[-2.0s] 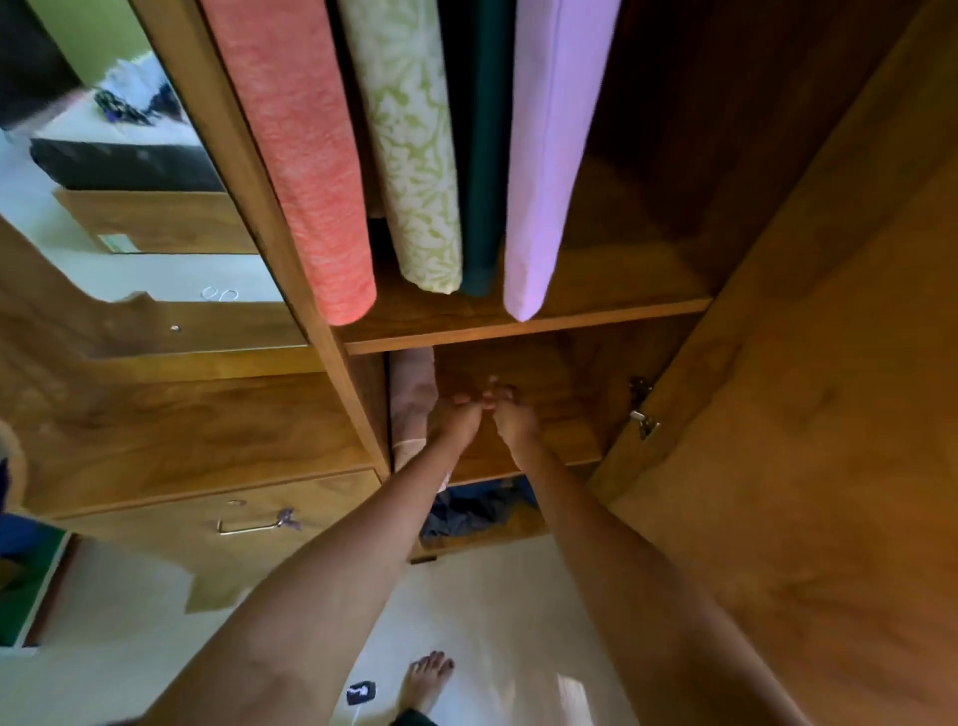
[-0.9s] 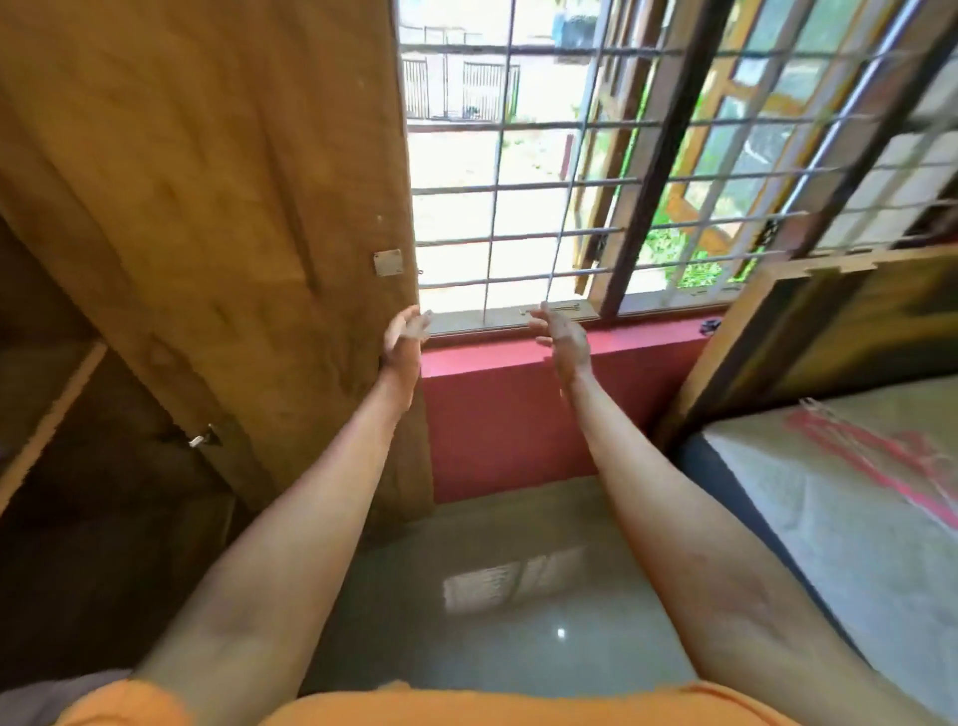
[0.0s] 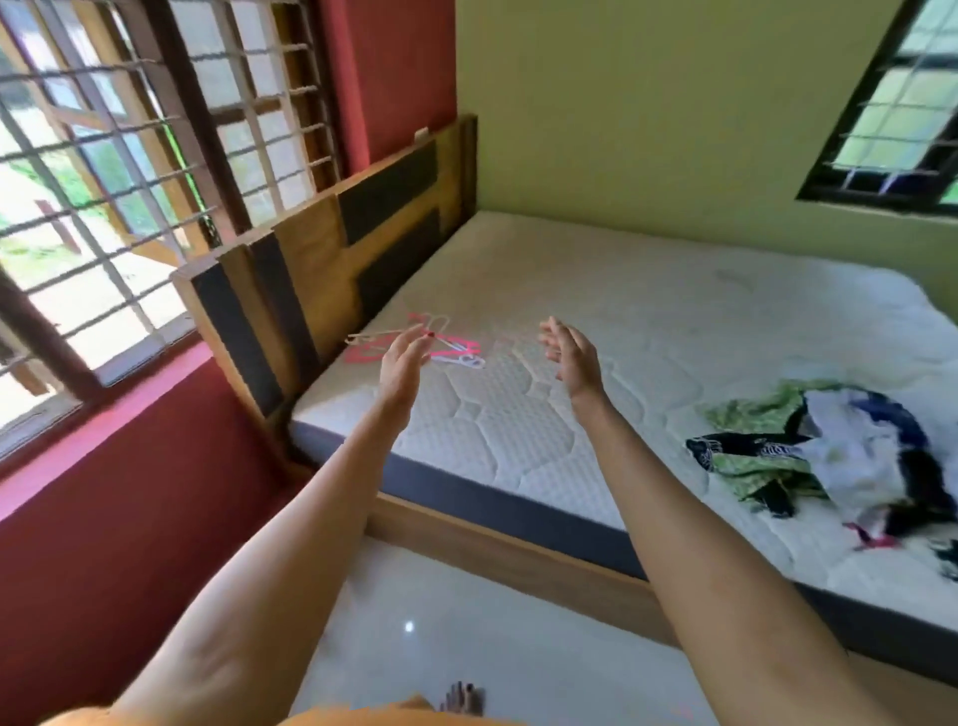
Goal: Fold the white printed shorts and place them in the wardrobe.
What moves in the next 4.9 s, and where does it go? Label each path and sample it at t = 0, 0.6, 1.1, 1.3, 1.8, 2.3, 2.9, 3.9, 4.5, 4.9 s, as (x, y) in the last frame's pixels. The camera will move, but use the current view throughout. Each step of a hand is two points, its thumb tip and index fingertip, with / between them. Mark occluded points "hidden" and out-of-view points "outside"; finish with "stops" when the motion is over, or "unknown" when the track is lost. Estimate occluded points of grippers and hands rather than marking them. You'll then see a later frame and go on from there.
white shorts with orange print and red drawstring: (850, 464) (850, 464) (850, 464) (850, 464) (850, 464) (848, 442) (954, 332) (890, 187) (793, 26) outside
left hand: (427, 339)/(431, 326) (660, 315)/(660, 311) (809, 330)/(802, 327) (873, 345)/(860, 343) (867, 396)/(848, 396) (858, 433)/(849, 441) (951, 285)/outside (921, 48)/(940, 52) outside outside
right hand: (547, 318)/(535, 329) (783, 338)/(765, 347) (949, 363)/(924, 375) outside (934, 412)/(923, 424) (885, 454)/(888, 459) outside outside/(938, 71) outside outside

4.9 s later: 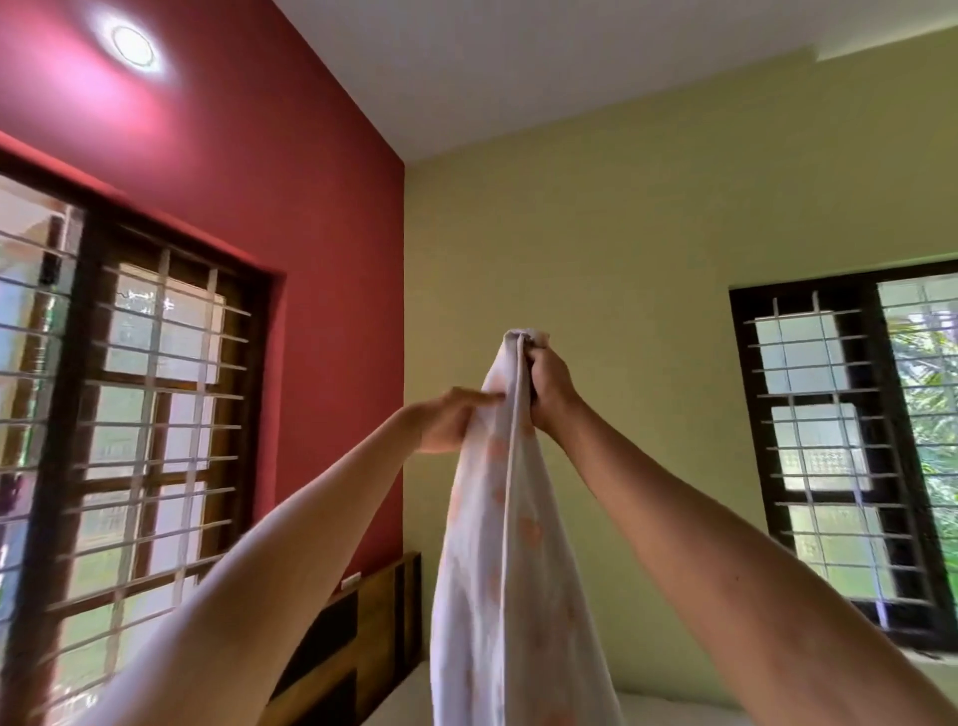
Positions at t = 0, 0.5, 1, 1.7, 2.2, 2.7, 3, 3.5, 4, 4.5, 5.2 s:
white shorts with orange print and red drawstring: (509, 546) (479, 562) (521, 555) (507, 561) (466, 547) (469, 585) (475, 536) (472, 489) (456, 555) (483, 630) (486, 659)
left hand: (504, 407)/(519, 421) (483, 391)/(493, 390) (483, 392)/(493, 384) (474, 379)/(474, 382) (423, 352)/(445, 350) (427, 368)/(435, 362) (402, 364)/(399, 356) (393, 311)/(384, 320) (407, 355)/(393, 369) (452, 477)/(447, 502) (423, 519)/(421, 519)
right hand: (518, 348)/(507, 348) (508, 336)/(546, 318) (519, 353)/(534, 353) (524, 351)/(528, 347) (503, 394)/(486, 380) (526, 414)/(530, 373) (518, 368)/(534, 346) (496, 329)/(516, 306) (522, 374)/(541, 358) (523, 456)/(549, 435) (548, 527)/(544, 501)

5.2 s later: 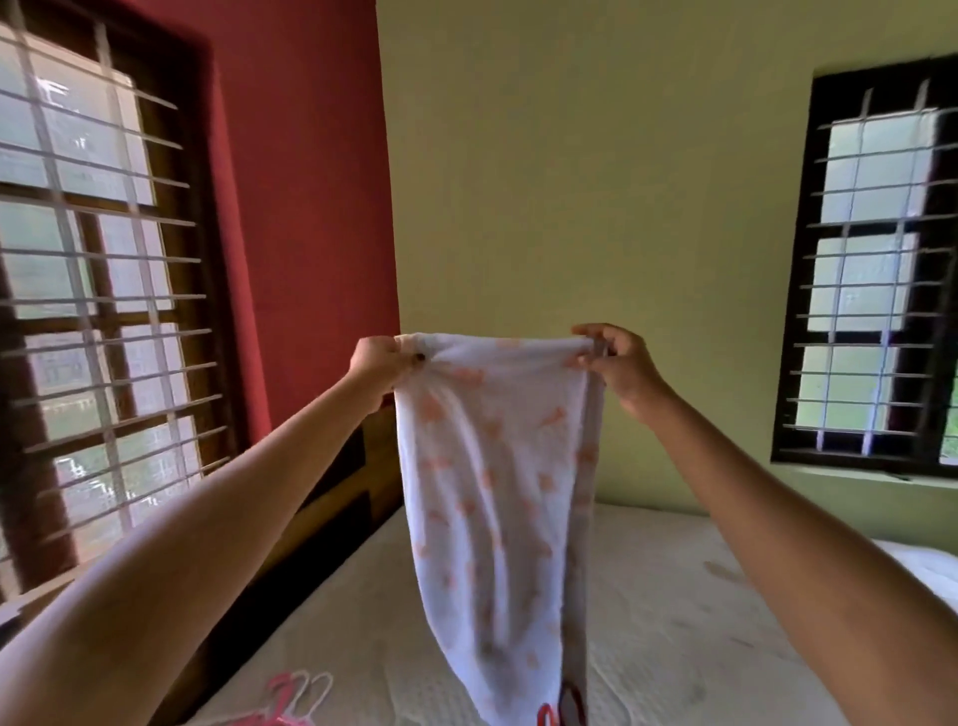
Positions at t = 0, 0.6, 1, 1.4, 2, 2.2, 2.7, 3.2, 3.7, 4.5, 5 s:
white shorts with orange print and red drawstring: (501, 509) (464, 471) (507, 498) (416, 490) (450, 510) (435, 508) (477, 497) (456, 494) (470, 446) (454, 478) (472, 457)
left hand: (422, 362)/(418, 361) (396, 281)/(398, 294) (410, 379)/(428, 337) (389, 312)/(378, 302) (387, 379)/(392, 331) (393, 361)/(388, 324) (376, 288)/(366, 287) (403, 288)/(400, 302) (390, 303)/(380, 315) (390, 279)/(396, 317) (389, 341)/(388, 297)
right hand: (580, 370)/(575, 340) (555, 296)/(561, 294) (564, 309)/(591, 304) (526, 369)/(514, 315) (512, 372)/(515, 330) (521, 360)/(533, 338) (561, 297)/(563, 285) (539, 306)/(530, 301) (566, 289)/(571, 305) (521, 325)/(522, 304) (550, 335)/(557, 319)

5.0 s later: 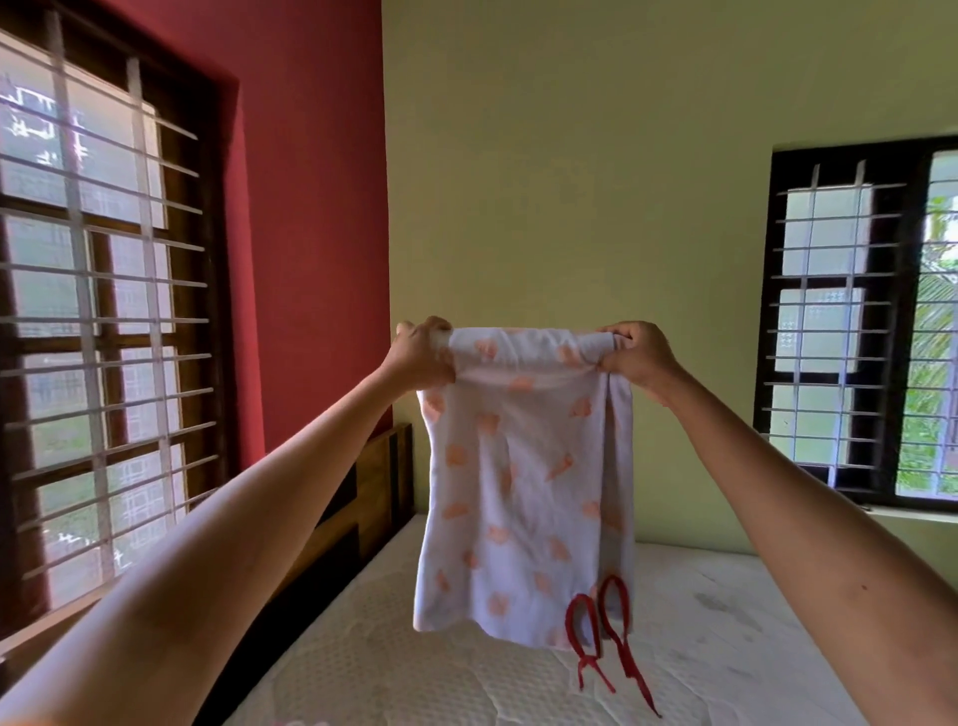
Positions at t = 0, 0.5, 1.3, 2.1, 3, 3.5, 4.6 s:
white shorts with orange print and red drawstring: (524, 479) (521, 457) (509, 453) (521, 440) (521, 419) (517, 403) (492, 421)
left hand: (448, 368)/(443, 327) (449, 332)/(444, 344) (466, 363)/(448, 339) (460, 347)/(455, 351) (484, 354)/(487, 353) (466, 337)/(461, 323) (433, 338)/(434, 352)
right hand: (595, 365)/(599, 351) (606, 345)/(603, 344) (585, 389)/(586, 364) (601, 341)/(601, 360) (586, 346)/(620, 337) (601, 322)/(617, 317) (609, 332)/(617, 325)

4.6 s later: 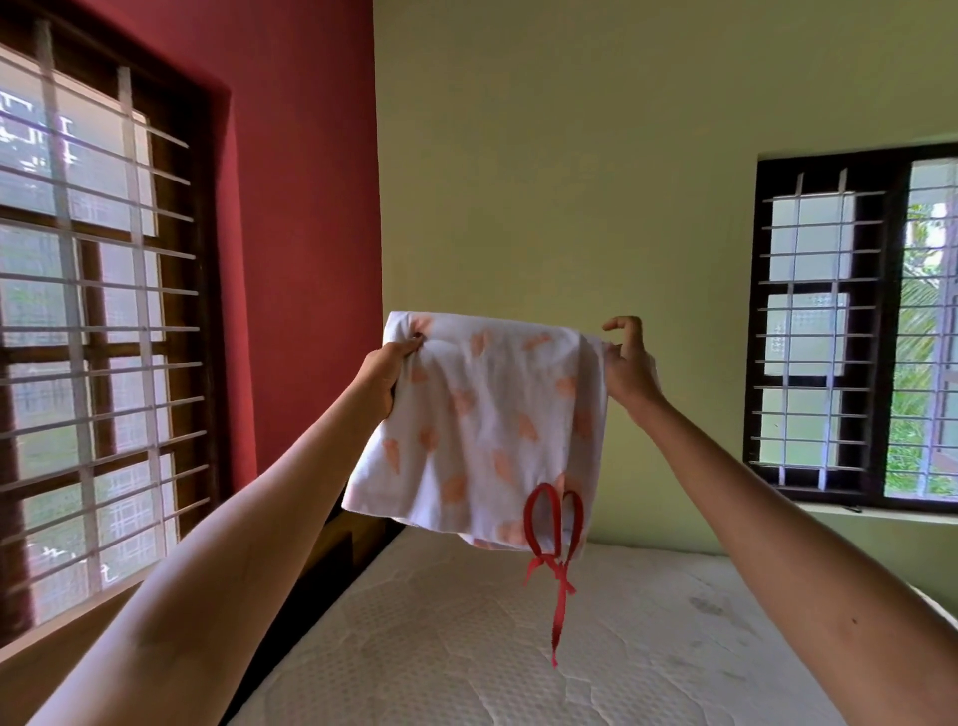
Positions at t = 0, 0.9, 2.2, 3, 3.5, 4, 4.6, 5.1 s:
white shorts with orange print and red drawstring: (486, 427) (476, 439) (524, 455) (491, 475) (335, 606) outside hidden hidden
left hand: (427, 344)/(427, 357) (435, 360)/(438, 379) (463, 376)/(466, 383) (468, 423)/(500, 448) (297, 556)/(329, 563) outside unknown
right hand: (601, 337)/(609, 330) (567, 420)/(566, 392) (515, 403)/(511, 427) (520, 416)/(495, 444) (364, 542)/(345, 565) outside unknown

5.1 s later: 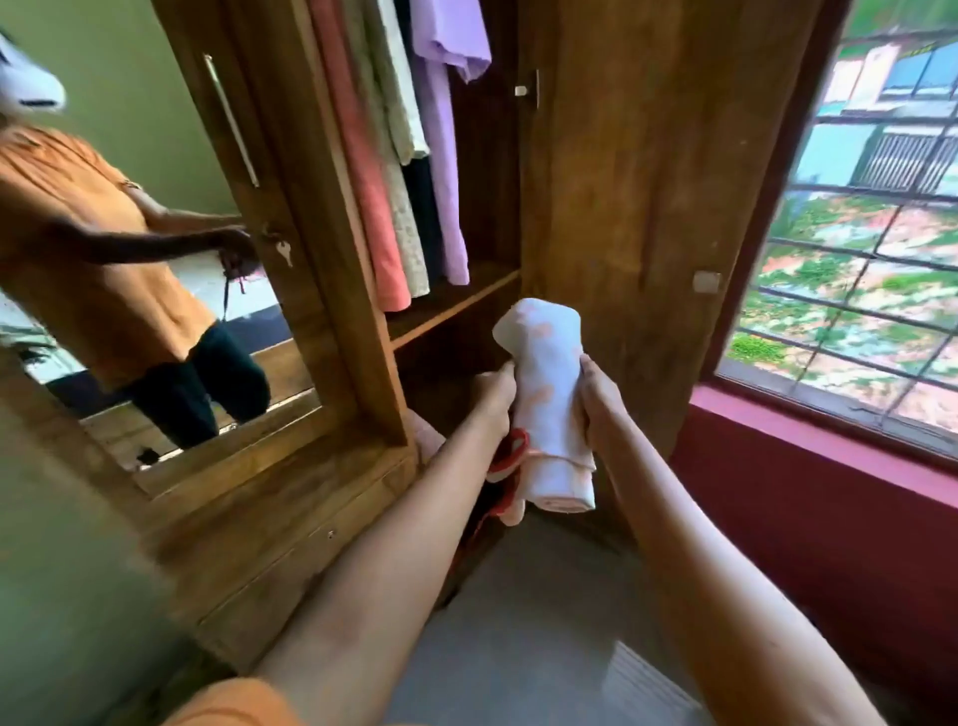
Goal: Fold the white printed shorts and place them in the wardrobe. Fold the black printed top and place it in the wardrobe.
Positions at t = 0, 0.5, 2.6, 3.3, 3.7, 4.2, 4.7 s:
white shorts with orange print and red drawstring: (548, 404) (476, 392) (420, 416) (420, 416) (420, 416) hidden hidden
left hand: (517, 363)/(521, 381) (467, 359)/(464, 377) (423, 346)/(421, 360) (564, 322)/(579, 337) (795, 419)/(810, 435) unknown
right hand: (577, 356)/(563, 371) (477, 359)/(476, 374) (481, 343)/(478, 340) (611, 346)/(606, 349) (896, 480)/(870, 479) unknown

